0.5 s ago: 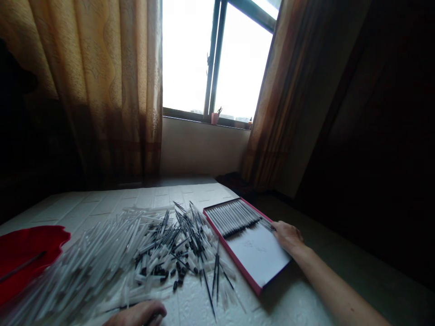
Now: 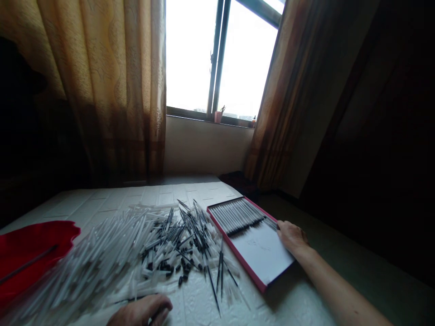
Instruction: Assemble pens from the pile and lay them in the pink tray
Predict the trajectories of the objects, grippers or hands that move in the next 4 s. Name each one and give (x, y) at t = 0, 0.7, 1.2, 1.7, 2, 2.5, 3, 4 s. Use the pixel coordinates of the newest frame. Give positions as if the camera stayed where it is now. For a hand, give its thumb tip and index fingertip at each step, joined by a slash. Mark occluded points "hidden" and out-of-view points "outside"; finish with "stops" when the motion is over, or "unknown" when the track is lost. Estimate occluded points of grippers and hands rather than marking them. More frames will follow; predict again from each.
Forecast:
right hand: (275, 230)/(278, 229) (231, 217)/(230, 219) (154, 246)/(150, 241) (117, 258)/(121, 248) (143, 263)/(139, 249) (193, 240)/(186, 239) (188, 242)/(179, 259) (193, 258)/(185, 247)

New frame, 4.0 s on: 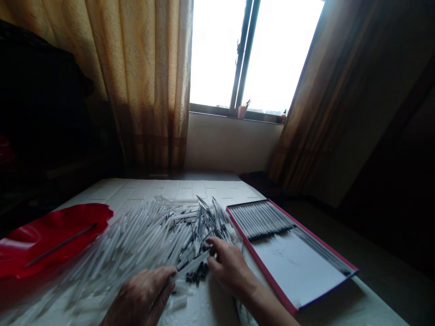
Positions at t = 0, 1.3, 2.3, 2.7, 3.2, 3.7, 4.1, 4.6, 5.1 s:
translucent pen with black ink: (188, 266) (186, 268) (181, 261) (185, 264) (185, 265) stops
left hand: (173, 287)/(178, 273) (172, 286)/(176, 273) (167, 282)/(173, 265) (168, 284)/(176, 267) stops
right hand: (211, 257)/(203, 244) (220, 236)/(218, 235) (217, 270)/(214, 275) (219, 275)/(214, 275) (219, 271)/(212, 270) (216, 260)/(212, 257) (212, 261)/(210, 258) (212, 258)/(206, 257) (211, 252)/(211, 261)

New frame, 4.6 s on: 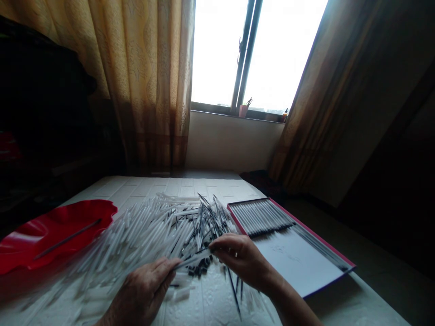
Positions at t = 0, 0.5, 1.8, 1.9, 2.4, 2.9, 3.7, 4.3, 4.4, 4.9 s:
right hand: (214, 252)/(208, 251) (213, 246)/(213, 255) (212, 252)/(210, 258) (212, 249)/(215, 264) (211, 243)/(214, 263) (211, 251)/(209, 259) (210, 252)/(207, 250) (211, 249)/(220, 267) (210, 248)/(222, 271) (210, 254)/(208, 250)

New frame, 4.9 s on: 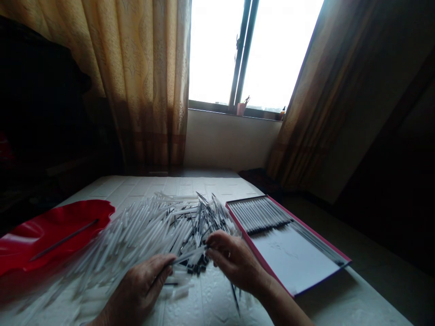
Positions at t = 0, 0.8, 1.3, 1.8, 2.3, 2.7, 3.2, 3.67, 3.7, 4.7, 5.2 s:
translucent pen with black ink: (188, 256) (191, 262) (191, 259) (191, 258) (190, 257) (177, 262) (161, 262) (170, 265) (170, 265) (180, 266) (180, 272)
left hand: (171, 272)/(177, 259) (174, 272)/(182, 264) (174, 272)/(181, 263) (174, 271)/(181, 261) (171, 264)/(172, 255) (164, 256)/(171, 251) (168, 255)/(171, 265) (173, 263)/(171, 275) (173, 263)/(171, 277) (176, 275)/(175, 289) (178, 280)/(179, 291)
right hand: (208, 252)/(206, 248) (208, 250)/(220, 274) (209, 249)/(215, 265) (208, 248)/(217, 269) (211, 248)/(219, 265) (200, 280)/(200, 289) (187, 300)/(186, 304) (217, 244)/(218, 253) (217, 245)/(217, 252) (219, 259)/(210, 250) (216, 250)/(212, 243)

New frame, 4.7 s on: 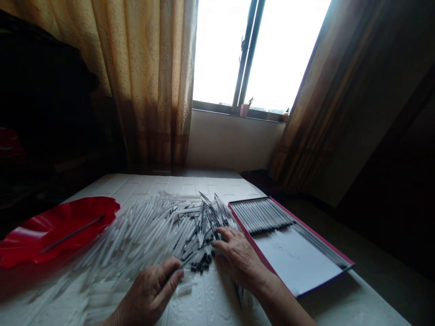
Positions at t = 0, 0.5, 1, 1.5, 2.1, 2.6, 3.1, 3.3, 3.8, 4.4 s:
translucent pen with black ink: (184, 263) (185, 269) (185, 270) (186, 271) (188, 271) (192, 269) (191, 269) (191, 269) stops
clear pen cap: hidden hidden (225, 230) (220, 241) (209, 256) (203, 262) hidden hidden hidden hidden
left hand: (180, 272)/(179, 285) (182, 277)/(183, 287) (182, 278)/(183, 288) (182, 278)/(183, 289) (183, 279)/(183, 290) (183, 281)/(185, 290) (181, 278)/(187, 278) (181, 279)/(186, 281) (181, 280)/(184, 285) (183, 281)/(186, 288)
right hand: (221, 257)/(212, 249) (219, 249)/(216, 241) (224, 232)/(223, 227) (222, 238)/(219, 241) (210, 253)/(209, 257) (204, 260)/(202, 261) (202, 269)/(197, 269) (200, 269)/(196, 269) (197, 269)/(195, 272) (196, 270)/(197, 277)

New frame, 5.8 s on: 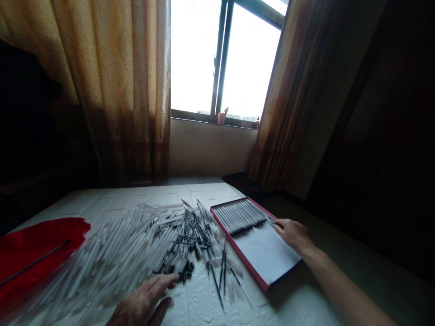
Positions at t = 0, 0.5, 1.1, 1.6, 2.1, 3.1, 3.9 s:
right hand: (274, 225)/(271, 227) (277, 231)/(275, 232) (281, 231)/(278, 233) (244, 218)/(241, 217) (196, 254)/(185, 243) (196, 254)/(188, 253) (198, 253)/(191, 252)

